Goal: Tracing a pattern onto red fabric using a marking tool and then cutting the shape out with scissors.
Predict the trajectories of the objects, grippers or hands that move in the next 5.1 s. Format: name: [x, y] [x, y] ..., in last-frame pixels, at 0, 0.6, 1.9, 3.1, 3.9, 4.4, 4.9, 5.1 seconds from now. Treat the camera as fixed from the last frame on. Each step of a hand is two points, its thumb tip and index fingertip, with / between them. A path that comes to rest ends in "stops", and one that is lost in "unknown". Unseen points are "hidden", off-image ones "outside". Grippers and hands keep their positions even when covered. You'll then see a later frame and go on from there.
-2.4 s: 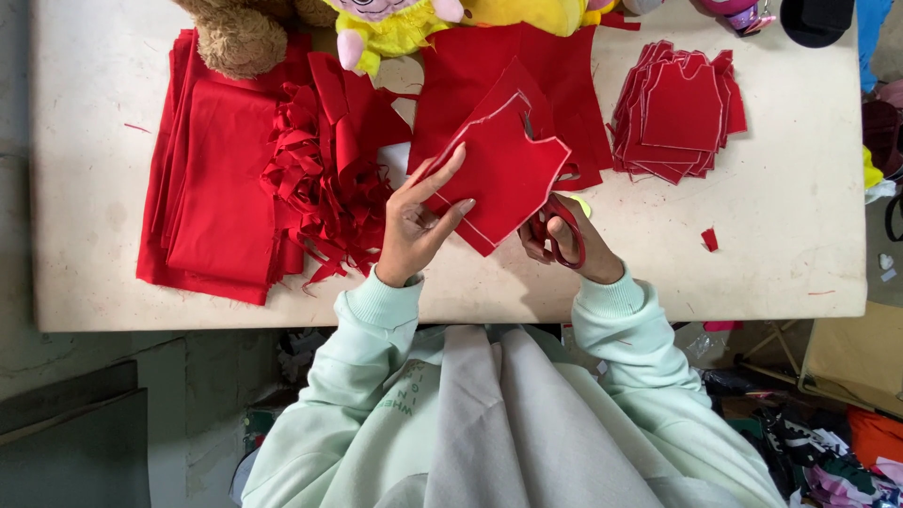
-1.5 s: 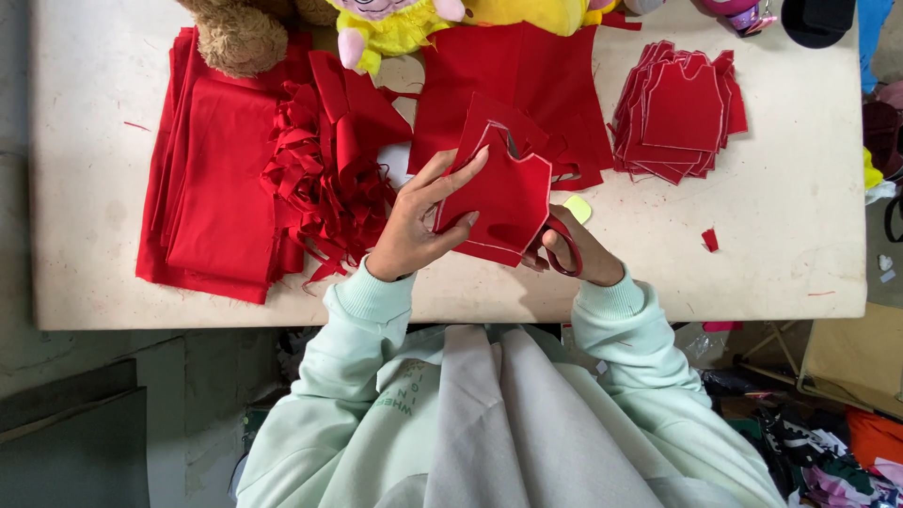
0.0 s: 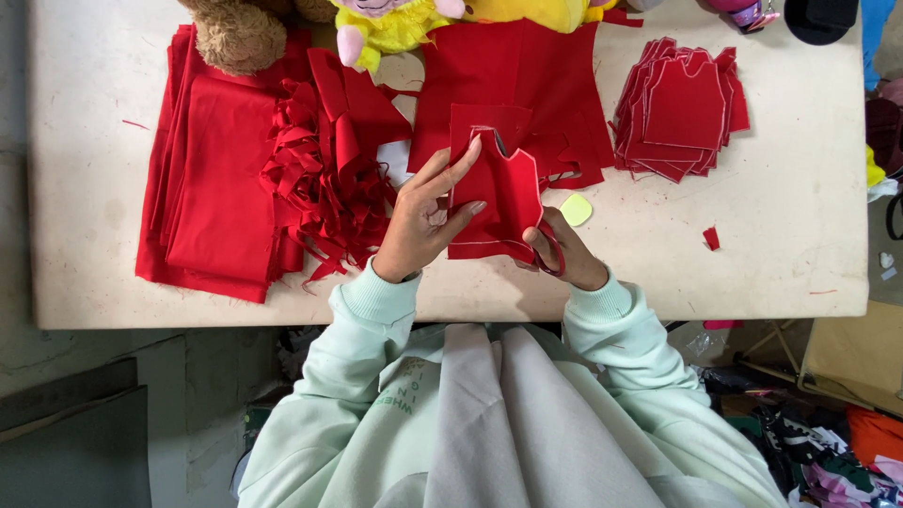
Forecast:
red fabric piece with white traced outline: [494, 183] [497, 194] [520, 136] [443, 158] [450, 166] stops
red-handled scissors: [538, 226] [537, 228] [543, 194] [521, 216] [530, 199] stops
left hand: [478, 200]/[477, 146] [491, 215]/[488, 151] [495, 212]/[502, 170] [451, 180]/[440, 141] [442, 187]/[438, 152] stops
right hand: [534, 225]/[516, 229] [518, 236]/[512, 229] [538, 184]/[514, 185] [538, 235]/[499, 238] [544, 213]/[503, 222] [537, 217]/[503, 220] stops

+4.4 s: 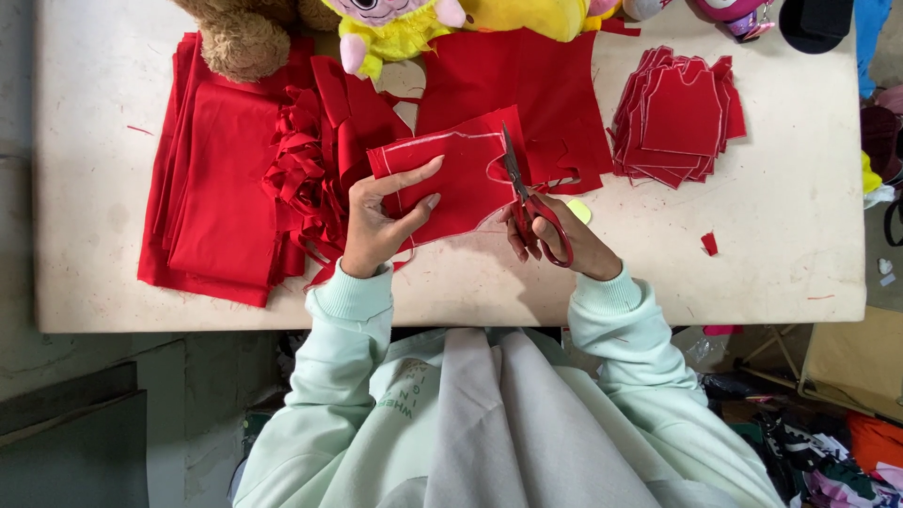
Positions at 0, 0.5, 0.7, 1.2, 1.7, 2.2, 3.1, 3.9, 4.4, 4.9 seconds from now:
red fabric piece with white traced outline: [451, 172] [451, 170] [450, 169] [447, 168] [459, 144] [472, 139] [446, 131] [439, 143] [437, 142] [430, 140]
red-handled scissors: [526, 205] [527, 200] [528, 200] [526, 199] [516, 197] [508, 192] [501, 214] stops
left hand: [443, 194]/[441, 161] [441, 193]/[437, 155] [441, 191]/[437, 156] [441, 191]/[437, 154] [423, 172]/[411, 132] [444, 190]/[445, 159] [433, 147]/[414, 115] [454, 160]/[423, 131] [449, 159]/[422, 129] [444, 157]/[418, 125]
right hand: [536, 223]/[503, 225] [535, 220]/[507, 228] [535, 220]/[508, 228] [527, 215]/[512, 227] [516, 210]/[503, 223] [504, 200]/[494, 217] [500, 232]/[488, 238] [509, 232]/[486, 244] [506, 235]/[490, 246] [504, 238]/[493, 244]

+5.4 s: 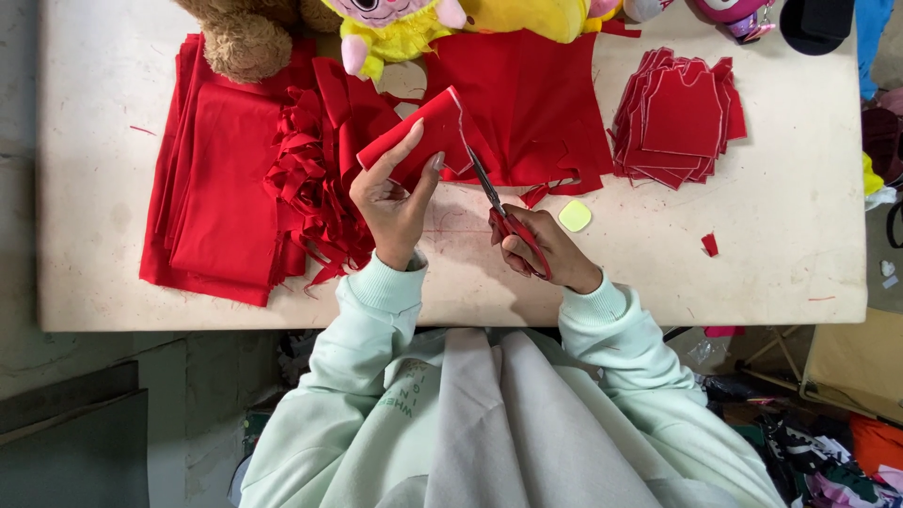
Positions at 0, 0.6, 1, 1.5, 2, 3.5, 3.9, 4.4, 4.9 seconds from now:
red fabric piece with white traced outline: [427, 138] [429, 139] [431, 141] [434, 141] [438, 141] [445, 152] [446, 140] [445, 140] [449, 146]
left hand: [442, 157]/[417, 124] [452, 163]/[420, 122] [457, 162]/[424, 122] [461, 161]/[428, 121] [465, 166]/[432, 122] [471, 171]/[447, 132] [470, 168]/[436, 123] [460, 163]/[431, 125] [466, 167]/[440, 129]

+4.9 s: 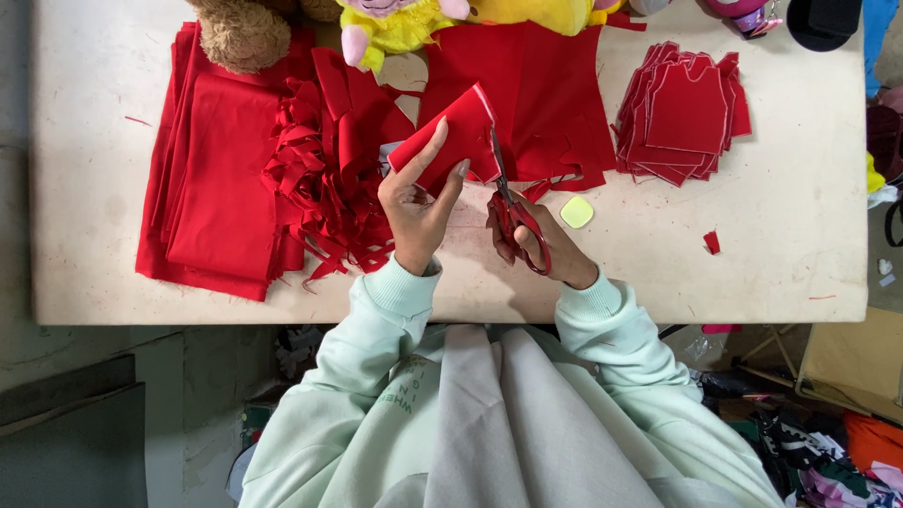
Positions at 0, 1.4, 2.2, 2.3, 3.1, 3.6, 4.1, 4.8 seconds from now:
red fabric piece with white traced outline: [451, 141] [464, 149] [452, 129] [455, 131] [453, 132] [451, 130] [438, 126] [441, 135]
left hand: [469, 163]/[443, 124] [471, 174]/[449, 138] [474, 168]/[438, 124] [476, 171]/[440, 126] [477, 171]/[439, 125] [473, 167]/[432, 121] [462, 158]/[427, 112] [463, 168]/[441, 116]
right hand: [514, 231]/[492, 236] [517, 222]/[492, 229] [517, 220]/[489, 224] [520, 218]/[487, 221] [513, 211]/[493, 222] [510, 213]/[495, 229] [513, 222]/[490, 231] [518, 225]/[496, 226]

